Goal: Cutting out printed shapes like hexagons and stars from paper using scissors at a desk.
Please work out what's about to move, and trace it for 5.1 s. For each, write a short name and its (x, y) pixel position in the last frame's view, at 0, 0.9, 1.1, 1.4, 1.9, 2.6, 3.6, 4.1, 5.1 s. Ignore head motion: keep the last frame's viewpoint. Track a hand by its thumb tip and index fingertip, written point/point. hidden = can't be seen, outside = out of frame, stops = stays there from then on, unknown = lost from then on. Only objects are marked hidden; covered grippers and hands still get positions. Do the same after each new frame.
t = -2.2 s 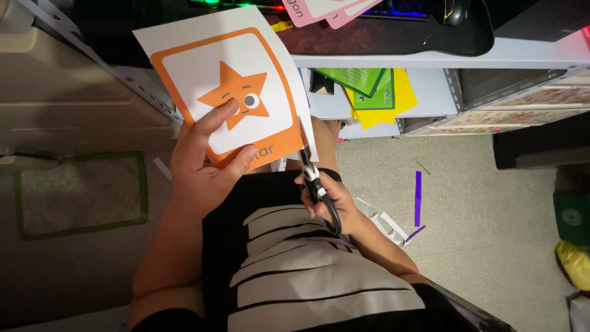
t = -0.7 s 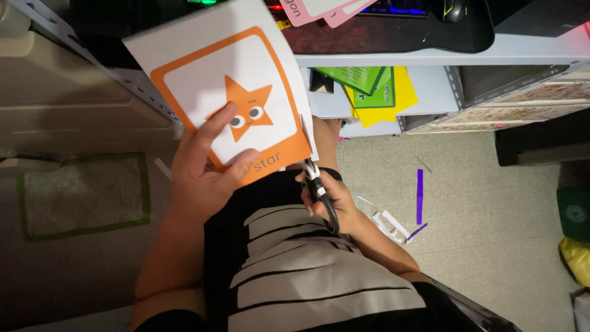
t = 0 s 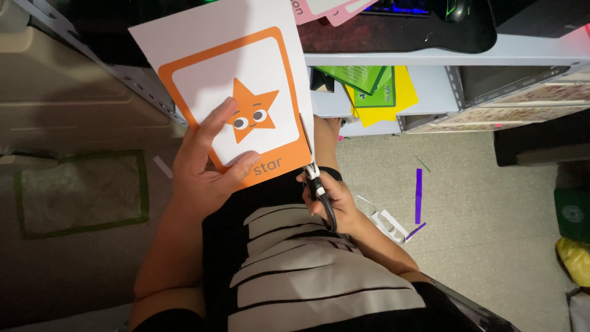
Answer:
orange star flashcard: (238, 103) (251, 113) (260, 123) (264, 127) (266, 132) (272, 139) (282, 148) (287, 153) (236, 141)
black and white scissors: (313, 177) (318, 175) (321, 175) (324, 174) (324, 175) (326, 173) (333, 170) (337, 169) (342, 172)
left hand: (256, 159)/(229, 112) (265, 160)/(237, 109) (268, 159)/(243, 109) (271, 158)/(250, 112) (272, 165)/(253, 119) (275, 170)/(257, 123) (281, 176)/(268, 130) (288, 182)/(275, 134) (241, 171)/(217, 116)
right hand: (312, 209)/(299, 180) (312, 205)/(303, 174) (314, 203)/(304, 175) (312, 200)/(305, 174) (311, 198)/(305, 179) (310, 196)/(307, 175) (316, 198)/(311, 164) (324, 196)/(314, 163) (321, 187)/(329, 157)

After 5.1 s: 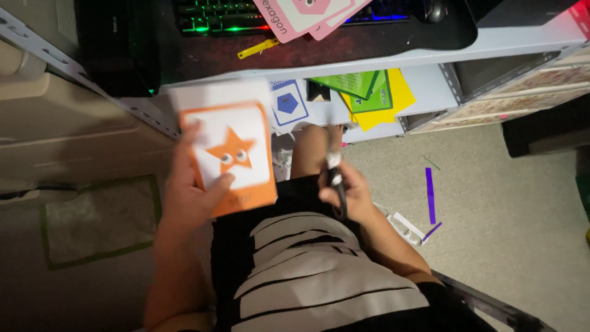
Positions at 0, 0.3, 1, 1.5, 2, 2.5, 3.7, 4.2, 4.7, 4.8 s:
orange star flashcard: (230, 155) (275, 208) (249, 155) (169, 133) (185, 150) (188, 155) (191, 154) (190, 155) (210, 159) (203, 157)
black and white scissors: (336, 175) (332, 146) (340, 140) (290, 199) (294, 192) (293, 190) (294, 189) (295, 190) (301, 188) (299, 185)
left hand: (237, 183)/(210, 134) (261, 218)/(281, 159) (283, 180)/(279, 182) (230, 142)/(238, 163) (241, 154)/(206, 131) (249, 161)/(218, 140) (249, 159)/(223, 140) (249, 159)/(222, 140) (265, 172)/(231, 147) (260, 171)/(226, 146)
right hand: (317, 191)/(321, 162) (311, 180)/(319, 139) (306, 164)/(328, 135) (301, 239)/(282, 205) (301, 229)/(278, 195) (297, 224)/(278, 195) (297, 221)/(282, 196) (295, 224)/(283, 199) (305, 221)/(285, 192) (303, 218)/(286, 187)

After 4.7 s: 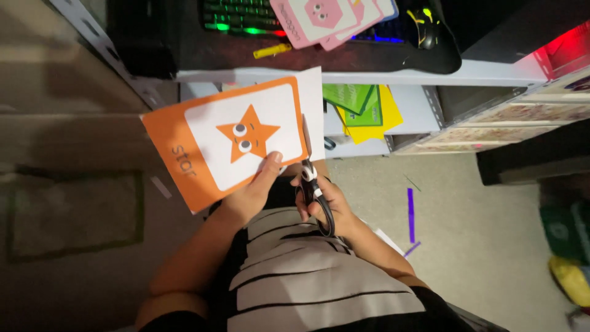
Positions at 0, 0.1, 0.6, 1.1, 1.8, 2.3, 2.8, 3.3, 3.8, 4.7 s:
orange star flashcard: (232, 138) (228, 134) (232, 135) (243, 131) (242, 132) (247, 141) (247, 143) (256, 140) (254, 143) (240, 128)
black and white scissors: (311, 177) (308, 174) (309, 173) (313, 172) (311, 170) (315, 172) (314, 167) (319, 160) (332, 140) (311, 168)
left hand: (281, 157)/(253, 130) (277, 154)/(250, 127) (282, 152)/(254, 128) (286, 149)/(268, 127) (286, 150)/(268, 130) (294, 161)/(268, 140) (293, 160)/(270, 141) (298, 158)/(277, 140) (281, 173)/(260, 148) (268, 143)/(254, 131)
right hand: (312, 207)/(294, 181) (310, 205)/(295, 176) (312, 205)/(291, 178) (316, 201)/(301, 172) (308, 199)/(294, 178) (301, 193)/(296, 176) (298, 188)/(292, 166) (303, 182)/(298, 164) (316, 161)/(316, 144) (327, 138)/(335, 133)

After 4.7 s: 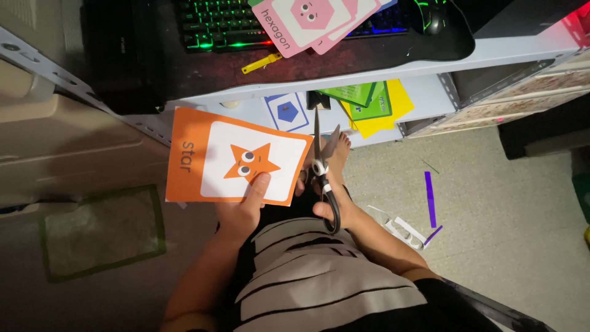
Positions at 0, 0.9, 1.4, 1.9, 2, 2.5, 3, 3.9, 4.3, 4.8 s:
orange star flashcard: (236, 159) (250, 160) (250, 158) (253, 158) (253, 158) (248, 151) (239, 143) (226, 128) (227, 125) (229, 124)
left hand: (268, 171)/(252, 158) (287, 174)/(264, 148) (287, 172)/(263, 143) (286, 172)/(262, 144) (286, 172)/(263, 144) (277, 168)/(255, 144) (265, 168)/(243, 146) (245, 160)/(235, 148) (241, 159)/(231, 149) (236, 158)/(227, 150)
right hand: (334, 136)/(342, 130) (332, 135)/(337, 127) (331, 135)/(336, 127) (330, 137)/(336, 127) (330, 137)/(337, 127) (327, 134)/(339, 126) (328, 153)/(330, 136) (316, 210)/(300, 174) (315, 210)/(299, 178) (312, 211)/(297, 180)

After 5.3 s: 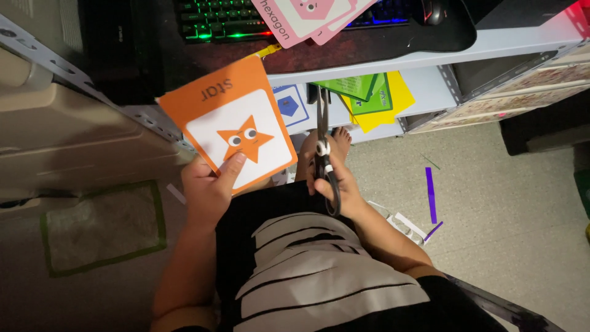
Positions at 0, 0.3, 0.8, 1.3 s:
orange star flashcard: (234, 127) (261, 151) (273, 186) (255, 184)
black and white scissors: (324, 152) (327, 141) (327, 150) (312, 174)
left hand: (244, 158)/(237, 149) (263, 174)/(256, 174) (280, 187)/(274, 181) (252, 172)/(248, 174)
right hand: (312, 184)/(305, 156) (317, 174)/(310, 137) (301, 177)/(313, 142) (316, 183)/(313, 153)

